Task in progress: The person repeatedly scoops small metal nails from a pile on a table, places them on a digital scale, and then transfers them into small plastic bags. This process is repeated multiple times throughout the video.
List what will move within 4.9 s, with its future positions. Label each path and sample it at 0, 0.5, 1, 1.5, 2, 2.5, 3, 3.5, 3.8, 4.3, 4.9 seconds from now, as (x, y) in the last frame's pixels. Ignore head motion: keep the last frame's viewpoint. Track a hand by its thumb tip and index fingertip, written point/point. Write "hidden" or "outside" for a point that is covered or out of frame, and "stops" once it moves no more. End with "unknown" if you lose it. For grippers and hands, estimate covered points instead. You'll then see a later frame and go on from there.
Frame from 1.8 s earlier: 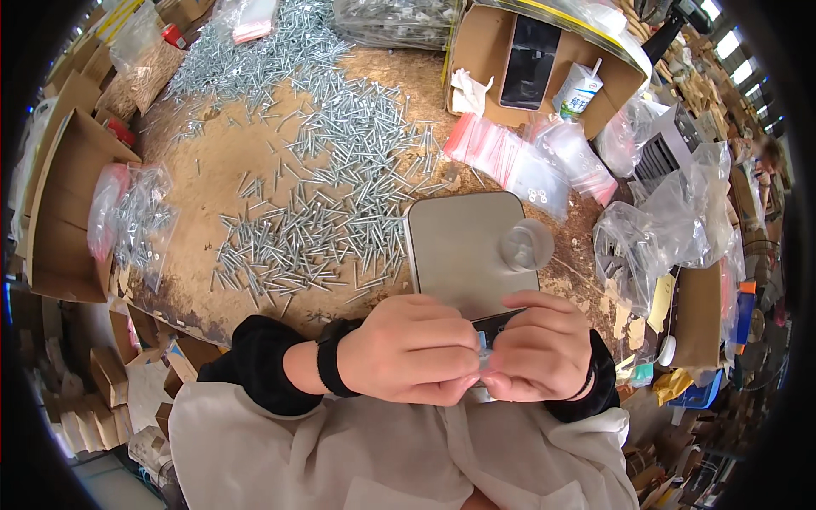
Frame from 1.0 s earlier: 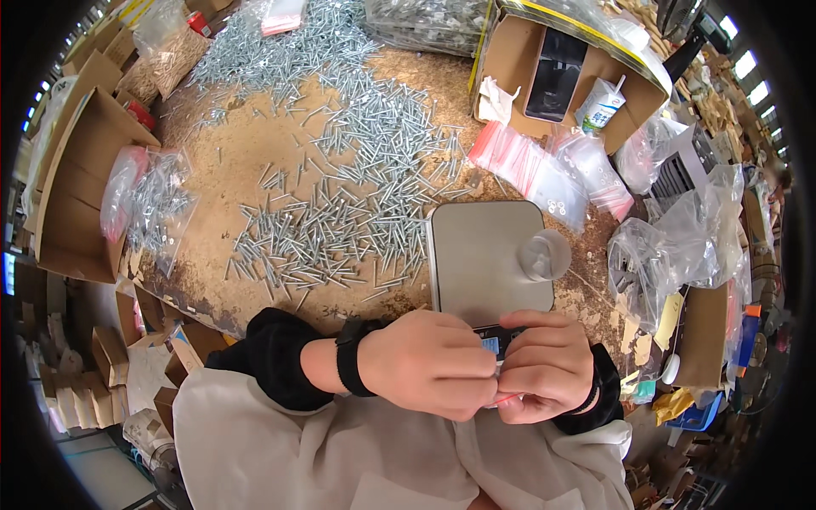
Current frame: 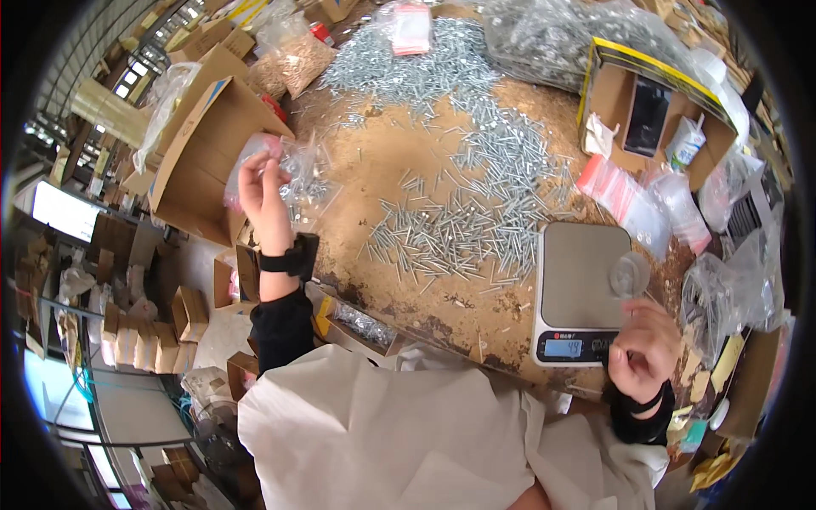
small clear plastic cup: (629, 274) (629, 274) (629, 274) (629, 274) (626, 268) (506, 259) (505, 255) (562, 274) (583, 282) stops
bunch of silver screws: hidden hidden (509, 219) (507, 223) (492, 200) (504, 227) (506, 240) (555, 267) (582, 279) stops
left hand: (270, 161)/(272, 155) (490, 254)/(501, 198) (508, 262)/(529, 228) (501, 235)/(516, 227) (498, 222)/(502, 198) (503, 248)/(507, 220) (495, 240)/(497, 230) (471, 182)/(465, 171) (449, 162)/(442, 150) (442, 159)/(440, 151) (452, 164)/(455, 150)
right hand: (609, 344)/(619, 343) (636, 302)/(642, 293) (644, 322)/(655, 298) (629, 313)/(652, 264) (619, 292)/(637, 285) (497, 278)/(521, 259) (494, 270)/(521, 263) (555, 299)/(579, 293) (617, 309)/(639, 310) (689, 312)/(707, 287) (688, 299)/(698, 296)

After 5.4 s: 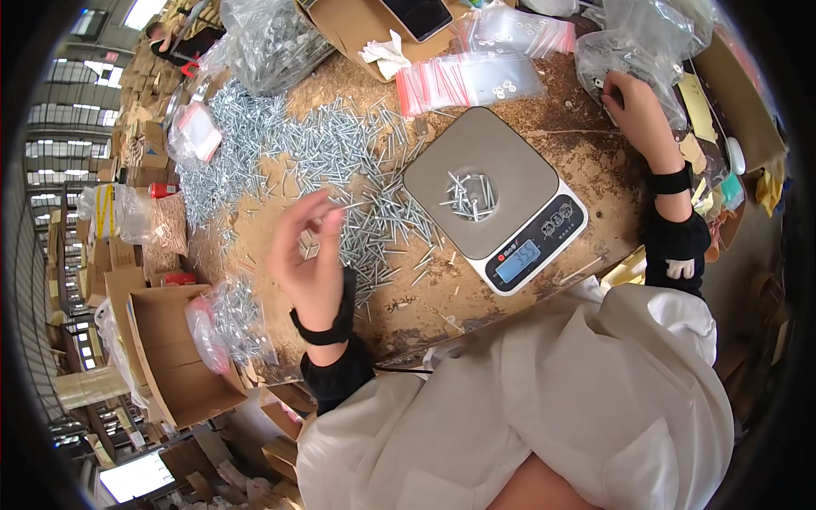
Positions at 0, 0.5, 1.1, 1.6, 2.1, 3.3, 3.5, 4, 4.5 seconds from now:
small clear zip bag with red strip: hidden hidden hidden (469, 77) (473, 77) hidden hidden (390, 298) (387, 261)
small metal brackets: (607, 92) (613, 91) (500, 172) (479, 189) stops
left hand: (333, 213)/(316, 190) (328, 197)/(332, 166) (346, 205)/(345, 199) (347, 204)/(347, 199) (355, 209)/(353, 203) (434, 298)/(425, 276) (424, 295)/(416, 278) (421, 334)/(394, 233) (434, 272)/(397, 212)
right hand: (607, 95)/(612, 89) (606, 89)/(610, 80) (494, 189)/(487, 175) (501, 76)/(514, 69) (512, 75)/(524, 72) (438, 331)/(434, 308) (438, 324)/(437, 304) (439, 322)/(448, 301) (499, 208)/(436, 135)

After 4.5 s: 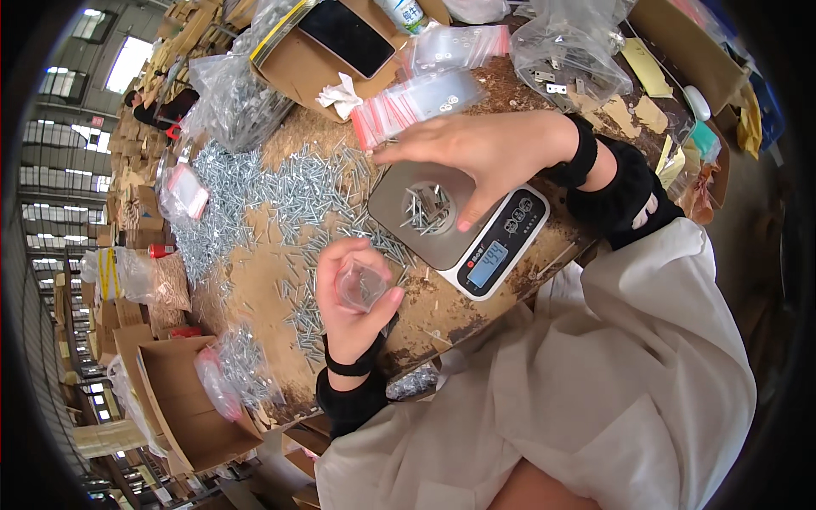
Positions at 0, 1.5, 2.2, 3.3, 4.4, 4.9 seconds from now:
small clear plastic cup: (428, 209) (430, 189) (428, 160) stops
small clear zip bag with red strip: (362, 286) (423, 281) (423, 291) (457, 294) (230, 351) (242, 340)
bunch of silver screws: (423, 210) (420, 284) (419, 297) hidden (237, 358) (243, 345)
left hand: (404, 288)/(360, 237) (456, 303)/(439, 274) (451, 307)/(427, 241) (437, 303)/(432, 301) (208, 374)/(206, 366) (301, 302)/(270, 299)
right hand: (458, 217)/(384, 160) (437, 206)/(382, 154) (444, 292)/(435, 280) (445, 301)/(440, 290) (445, 271)/(458, 258) (434, 237)/(444, 228)

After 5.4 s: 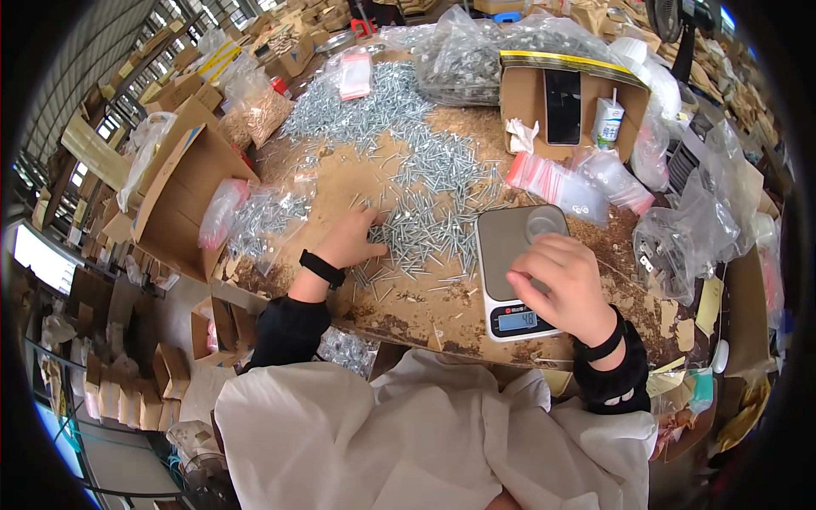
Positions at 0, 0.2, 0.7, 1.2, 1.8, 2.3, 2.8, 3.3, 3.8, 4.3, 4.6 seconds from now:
small clear plastic cup: (546, 226) (546, 226) (546, 226) (532, 246) (521, 258) stops
bunch of silver screws: (376, 227) (383, 223) (398, 178) (504, 200) (519, 259) stops
left hand: (382, 249)/(380, 219) (385, 239)/(383, 214) (414, 189)/(408, 172) (508, 215)/(513, 192) (501, 219)/(503, 211) (412, 157)/(410, 150) (416, 160)/(415, 155) (505, 230)/(510, 215) (517, 259)/(532, 208) (518, 247)/(523, 204) (509, 233)/(507, 220)
right hand: (513, 277)/(526, 275) (515, 272)/(527, 270) (547, 253)/(555, 210) (529, 268)/(539, 225) (527, 272)/(540, 216) (578, 225)/(574, 207) (575, 229)/(575, 210) (573, 231)/(574, 195) (572, 233)/(571, 202) (572, 235)/(570, 207) (609, 224)/(609, 202)

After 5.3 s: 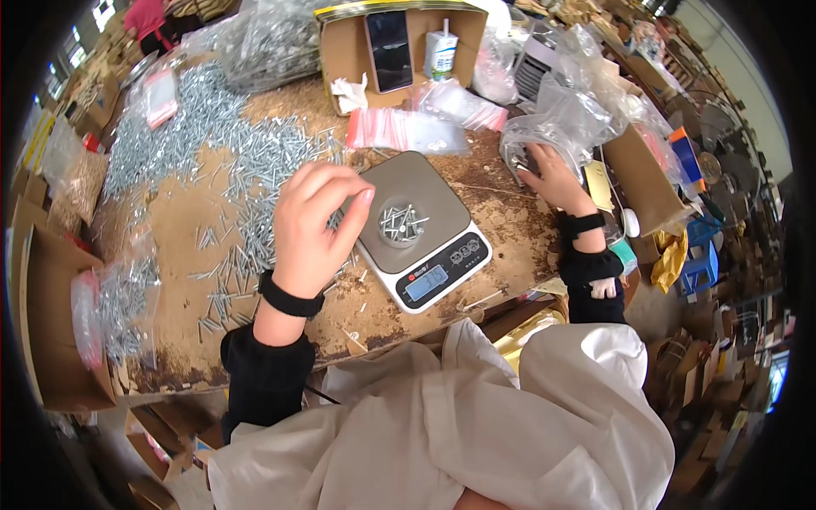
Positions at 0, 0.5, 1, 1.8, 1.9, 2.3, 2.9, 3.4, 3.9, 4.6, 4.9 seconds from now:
small clear zip bag with red strip: hidden hidden (422, 132) (422, 132) (417, 131) (446, 116) (314, 220) (319, 165) (312, 160) (330, 146) (335, 149)
small metal bracket: hidden (509, 162) (526, 116) (390, 220) stops
left hand: (360, 192)/(360, 191) (373, 203)/(370, 202) (354, 185)/(348, 188) (345, 186)/(338, 188) (344, 188)/(338, 188) (354, 192)/(339, 158) (268, 189)/(287, 211) (291, 190)/(302, 218) (300, 175)/(319, 193) (329, 169)/(327, 167) (335, 172)/(331, 169)
right hand: (522, 171)/(526, 140) (512, 169)/(512, 154) (521, 135)/(525, 122) (451, 140)/(444, 123) (448, 148)/(440, 132) (440, 126)/(440, 121) (507, 138)/(513, 139) (513, 162)/(510, 159) (531, 132)/(526, 114) (517, 160)/(518, 142) (516, 164)/(514, 142)

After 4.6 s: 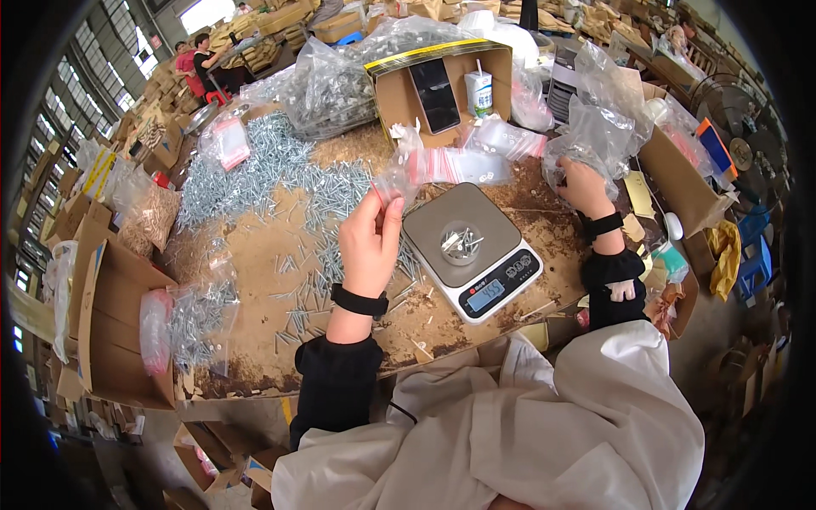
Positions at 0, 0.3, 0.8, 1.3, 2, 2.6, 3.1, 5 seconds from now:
small clear plastic cup: (460, 242) (460, 242) (460, 242) (460, 242) (460, 242) (460, 242) (460, 242) (480, 245)
small clear zip bag with red strip: (399, 176) (403, 178) (419, 182) (378, 171) (466, 260) (455, 254) (413, 218) (472, 225)
small metal bracket: hidden hidden hidden (479, 206) (450, 239) (450, 239) (450, 239) hidden
left hand: (397, 200)/(395, 199) (402, 202)/(399, 200) (408, 209)/(405, 208) (386, 199)/(387, 194) (467, 275)/(464, 281) (454, 268)/(454, 243) (419, 232)/(411, 218) (489, 266)/(467, 204)
right hand: (562, 183)/(561, 165) (563, 187)/(558, 166) (562, 198)/(549, 165) (480, 202)/(446, 192) (466, 278)/(456, 259) (480, 289)/(473, 278) (487, 268)/(441, 209) (481, 266)/(484, 253)

